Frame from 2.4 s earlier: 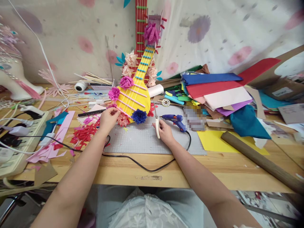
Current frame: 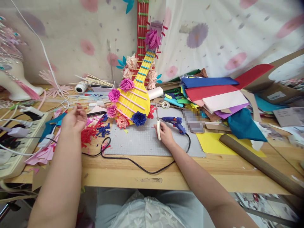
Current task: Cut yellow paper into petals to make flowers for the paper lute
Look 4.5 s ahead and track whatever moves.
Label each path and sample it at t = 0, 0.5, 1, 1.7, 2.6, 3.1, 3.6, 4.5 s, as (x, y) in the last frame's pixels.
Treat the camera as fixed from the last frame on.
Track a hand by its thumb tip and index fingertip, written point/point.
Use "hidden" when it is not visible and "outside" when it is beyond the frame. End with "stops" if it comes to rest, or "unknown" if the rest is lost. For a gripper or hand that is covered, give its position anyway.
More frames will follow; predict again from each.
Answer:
white-handled scissors: (158, 125) (144, 125) (134, 117) (157, 116) (174, 109) stops
yellow paper lute with flowers: (134, 98) (134, 98) (134, 98) (134, 98) (134, 98) (134, 98) (134, 99) (128, 96)
left hand: (77, 107)/(77, 106) (60, 109)/(59, 109) (57, 110)/(54, 109) (97, 116)/(92, 114) (99, 107)/(98, 108) (106, 112)/(103, 109) (105, 117)/(103, 115) (82, 111)/(87, 112)
right hand: (154, 126)/(157, 129) (146, 130)/(152, 125) (139, 121)/(145, 118) (155, 118)/(157, 121) (179, 115)/(176, 113) (147, 97)/(152, 88) (144, 102)/(144, 101) (143, 104)/(142, 102)

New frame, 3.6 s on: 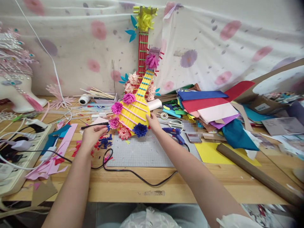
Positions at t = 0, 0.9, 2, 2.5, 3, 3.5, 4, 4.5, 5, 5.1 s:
yellow paper lute with flowers: (135, 111) (132, 109) (132, 111) (131, 111) (124, 107) (128, 106) (124, 107) (112, 108) (113, 100) (113, 98)
left hand: (109, 129)/(107, 126) (89, 124)/(92, 125) (114, 131)/(113, 125) (115, 130)/(114, 125) (111, 128)/(109, 123) (115, 129)/(114, 124) (111, 130)/(109, 127) (99, 130)/(97, 127) (101, 123)/(97, 121) (103, 118)/(99, 117)
right hand: (146, 114)/(145, 112) (146, 117)/(144, 114) (130, 135)/(131, 131) (154, 107)/(155, 111) (148, 111)/(150, 113) (114, 121)/(116, 123) (154, 111)/(159, 111) (151, 117)/(155, 118) (149, 127)/(150, 127) (148, 128)/(150, 130)

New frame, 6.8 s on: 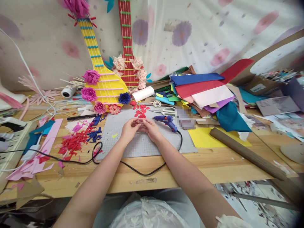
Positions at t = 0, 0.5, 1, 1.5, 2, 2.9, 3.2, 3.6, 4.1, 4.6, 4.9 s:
folded red paper: (199, 88) (199, 88) (199, 88) (199, 88) (199, 88) (199, 88) (199, 88) (199, 88) (199, 88) (202, 86) (201, 82)
bunch of red paper petals: (141, 112) (141, 112) (141, 109) (139, 109) (143, 106) stops
left hand: (141, 125)/(140, 120) (135, 122)/(137, 119) (82, 113)/(86, 112) (88, 120)/(84, 122) (83, 115)/(79, 113) (126, 106)/(126, 108) (131, 102)/(131, 107) (134, 107)/(133, 103) (136, 109)/(137, 104) stops
right hand: (142, 120)/(139, 120) (140, 122)/(139, 121) (138, 117)/(134, 115) (140, 109)/(138, 109) (139, 113)/(135, 111) (159, 104)/(160, 107) (189, 91)/(186, 93) (176, 96)/(174, 95) (182, 89)/(181, 90) (189, 100)/(188, 100) (192, 98)/(189, 93)

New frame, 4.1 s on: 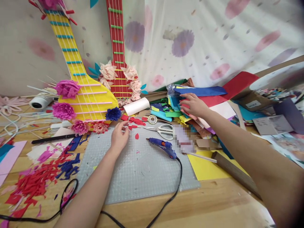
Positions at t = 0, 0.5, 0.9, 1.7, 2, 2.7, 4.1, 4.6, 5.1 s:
folded yellow paper strip: hidden hidden hidden hidden hidden hidden (184, 120) (179, 107) (167, 97)
folded dark blue paper: (199, 91) (200, 93) (199, 91) (195, 90) (195, 90) (195, 91) (214, 119) stops
folded red paper: (211, 101) (203, 104) (203, 100) (198, 94) (200, 95) (204, 97) (212, 128) stops
left hand: (127, 128)/(129, 122) (126, 128)/(128, 122) (126, 128)/(128, 122) (127, 128)/(129, 123) (127, 128)/(129, 123) (124, 128)/(126, 123) (124, 129)/(125, 124) (125, 129)/(127, 123) (127, 120)/(127, 114)
right hand: (181, 106)/(180, 106) (188, 118)/(186, 117) (192, 115)/(189, 109) (194, 96)/(194, 95) unknown

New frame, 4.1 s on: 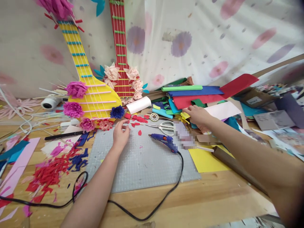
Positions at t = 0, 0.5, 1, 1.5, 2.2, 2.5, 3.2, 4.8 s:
folded yellow paper strip: (185, 117) (180, 104) (167, 93) (120, 154) (114, 162) (114, 165) (115, 159) (105, 158)
left hand: (128, 126)/(128, 121) (129, 125)/(130, 120) (131, 116)/(131, 111) (133, 148)/(135, 145) (123, 151)/(124, 150) (123, 151)/(124, 151) (128, 149)/(126, 147) (115, 150)/(117, 146)
right hand: (185, 115)/(184, 113) (177, 103)/(177, 104) (190, 56)/(190, 58) (140, 117)/(140, 119) (135, 136)/(135, 131) (132, 141)/(133, 136) (132, 129)/(132, 129) unknown

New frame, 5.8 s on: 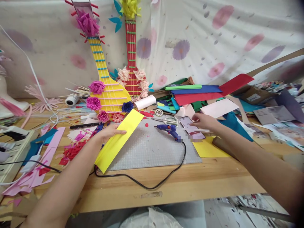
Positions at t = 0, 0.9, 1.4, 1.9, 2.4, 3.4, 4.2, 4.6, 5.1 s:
white-handled scissors: (167, 120) (186, 98) (130, 114) (147, 135) (146, 135) (152, 136) (149, 137) (148, 137) (146, 138)
folded yellow paper strip: (120, 139) (119, 138) (108, 138) (111, 139) (116, 146) (119, 150) (117, 151) stops
left hand: (128, 133)/(129, 131) (128, 133)/(127, 130) (119, 131)/(117, 128) (120, 132)/(120, 130) (128, 133)/(129, 134) (134, 133)/(133, 133) (131, 134)/(131, 134) stops
right hand: (188, 125)/(191, 123) (191, 103)/(192, 105) (134, 125)/(137, 120) (141, 139)/(146, 141) (142, 138)/(147, 142) (148, 141)/(153, 143) (145, 140)/(150, 143) (144, 142)/(150, 142) (141, 142)/(148, 142)

